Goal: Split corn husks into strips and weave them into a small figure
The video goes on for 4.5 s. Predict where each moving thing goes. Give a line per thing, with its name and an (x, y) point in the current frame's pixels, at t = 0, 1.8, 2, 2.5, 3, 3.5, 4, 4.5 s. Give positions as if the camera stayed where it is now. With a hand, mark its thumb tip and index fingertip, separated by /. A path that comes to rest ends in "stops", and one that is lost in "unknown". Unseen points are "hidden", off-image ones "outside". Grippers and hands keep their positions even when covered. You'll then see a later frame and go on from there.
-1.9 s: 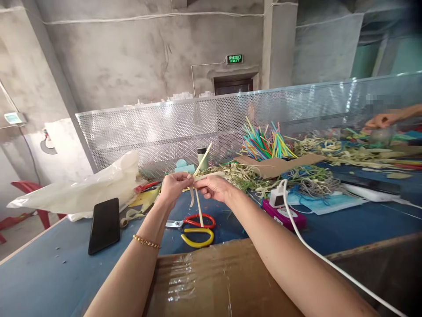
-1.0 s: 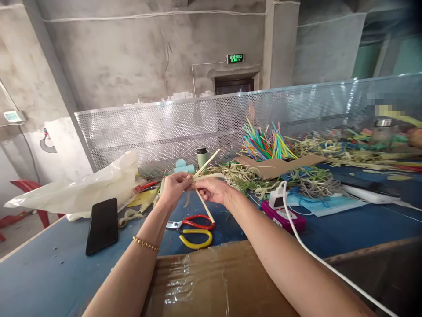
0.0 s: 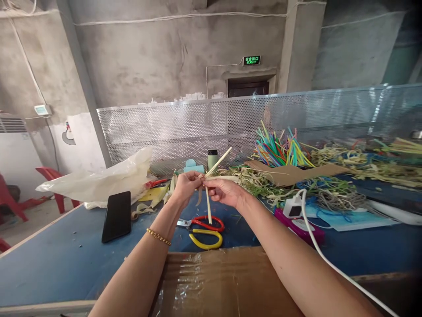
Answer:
left hand: (210, 177)/(204, 180) (211, 178)/(207, 178) (211, 177)/(207, 177) (211, 176)/(208, 176) (208, 173)/(205, 175) (207, 173)/(206, 175) (208, 177)/(205, 180) (199, 174)/(197, 175)
right hand: (204, 184)/(203, 182) (206, 185)/(207, 184) (205, 184)/(206, 181) (206, 183)/(208, 180) (204, 182)/(203, 179) (204, 184)/(208, 183) (204, 190)/(206, 186) (203, 193)/(210, 190)

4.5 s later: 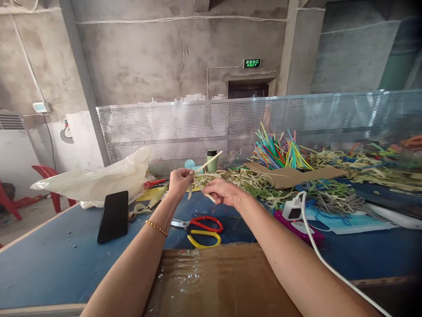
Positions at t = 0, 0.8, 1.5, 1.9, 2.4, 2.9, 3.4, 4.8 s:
pale woven corn husk figure with loose strip ends: (194, 180) (192, 179) (197, 179) (198, 179) (196, 180) (202, 181) stops
left hand: (198, 174)/(196, 175) (198, 176)/(194, 177) (201, 181)/(198, 179) (200, 181)/(197, 178) (198, 182)/(197, 178) (203, 185)/(204, 183) (207, 189)/(207, 184) (210, 182)/(208, 184)
right hand: (202, 193)/(209, 191) (196, 188)/(190, 184) (199, 179)/(194, 182) (200, 179)/(198, 183) (197, 179)/(195, 180) (205, 176)/(204, 178) (206, 178)/(206, 179) (207, 175)/(208, 178)

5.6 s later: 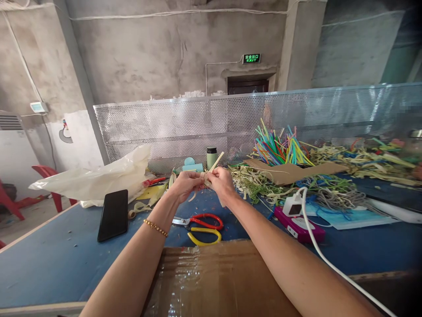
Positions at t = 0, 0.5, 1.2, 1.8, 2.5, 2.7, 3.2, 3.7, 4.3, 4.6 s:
pale woven corn husk figure with loose strip ends: (204, 178) (200, 179) (199, 180) (197, 181) (193, 181) (194, 179) (200, 178) (198, 175) (200, 177) (201, 177)
left hand: (208, 181)/(206, 182) (200, 181)/(200, 182) (199, 183)/(199, 183) (197, 183)/(196, 181) (194, 180)/(193, 178) (194, 180)/(193, 178) (201, 182)/(199, 181) (199, 179)/(198, 177) stops
right hand: (208, 174)/(209, 176) (201, 182)/(205, 188) (203, 183)/(204, 187) (204, 190)/(199, 183) (205, 187)/(198, 184) (202, 183)/(198, 178) (201, 171)/(202, 175) (200, 171)/(206, 178) (204, 177)/(208, 181) (205, 177)/(209, 181)

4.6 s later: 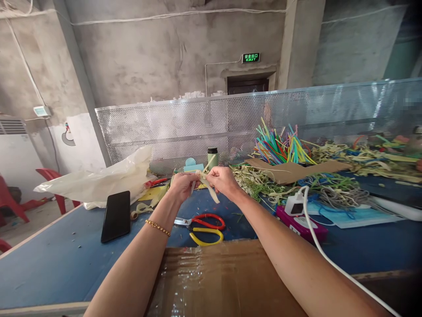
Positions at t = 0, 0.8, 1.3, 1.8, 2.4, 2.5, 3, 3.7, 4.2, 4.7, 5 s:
pale woven corn husk figure with loose strip ends: (202, 177) (204, 180) (205, 184) (211, 186) (214, 192) (212, 190) (208, 185) (208, 185) (199, 177) (208, 179) (206, 179)
left hand: (202, 178)/(200, 177) (205, 184)/(205, 184) (206, 188)/(207, 188) (210, 195)/(212, 196) (212, 201)/(213, 199) (212, 198)/(212, 196) (210, 195)/(209, 194) (208, 194)/(206, 194) (200, 180)/(196, 179) (208, 183)/(205, 182) (208, 183)/(206, 182)
right hand: (206, 177)/(210, 181) (204, 172)/(209, 180) (206, 180)/(205, 182) (206, 171)/(210, 173) (209, 167)/(212, 173) (208, 169)/(210, 175) (205, 180)/(211, 182) (207, 178)/(209, 181) (211, 167)/(214, 175) (209, 177)/(210, 181) (210, 178)/(211, 181)

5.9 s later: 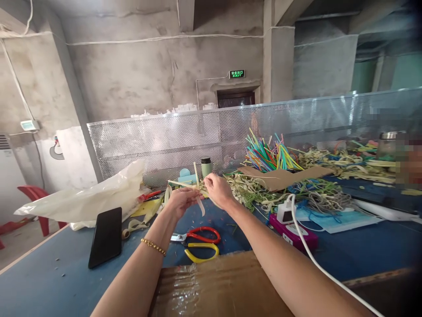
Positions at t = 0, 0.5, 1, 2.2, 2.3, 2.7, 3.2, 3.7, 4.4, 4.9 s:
left hand: (200, 192)/(198, 192) (199, 189)/(195, 192) (193, 185)/(193, 189) (207, 201)/(207, 204) (207, 200)/(207, 204) (210, 200)/(207, 206) (199, 187)/(197, 191) (199, 195)/(196, 193) (197, 190)/(197, 190) (200, 193)/(199, 193)
right hand: (206, 180)/(205, 185) (197, 197)/(200, 203) (199, 198)/(201, 204) (200, 190)/(203, 194) (199, 191)/(205, 194) (200, 188)/(208, 193) (198, 190)/(206, 198) (199, 193)/(204, 200) (199, 193)/(202, 197) (203, 194)/(202, 198)

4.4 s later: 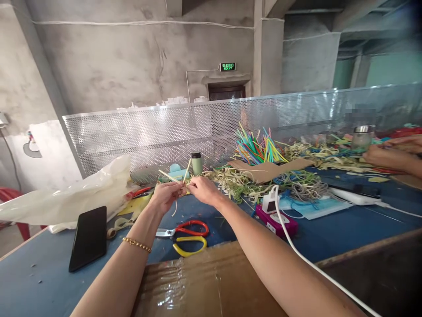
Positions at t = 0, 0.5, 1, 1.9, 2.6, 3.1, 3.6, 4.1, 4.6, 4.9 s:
left hand: (185, 184)/(185, 184) (188, 187)/(187, 187) (188, 187)/(186, 189) (183, 179)/(181, 180) (185, 178)/(183, 179) (184, 178)/(181, 177) (191, 186)/(189, 182) (194, 185)/(192, 185) stops
right hand: (188, 187)/(191, 191) (191, 188)/(190, 192) (189, 187)/(189, 190) (186, 183)/(188, 188) (181, 190)/(187, 197) (182, 193)/(183, 199) (192, 173)/(194, 180) (187, 179)/(192, 181) (190, 177)/(193, 181) (192, 177)/(194, 181)

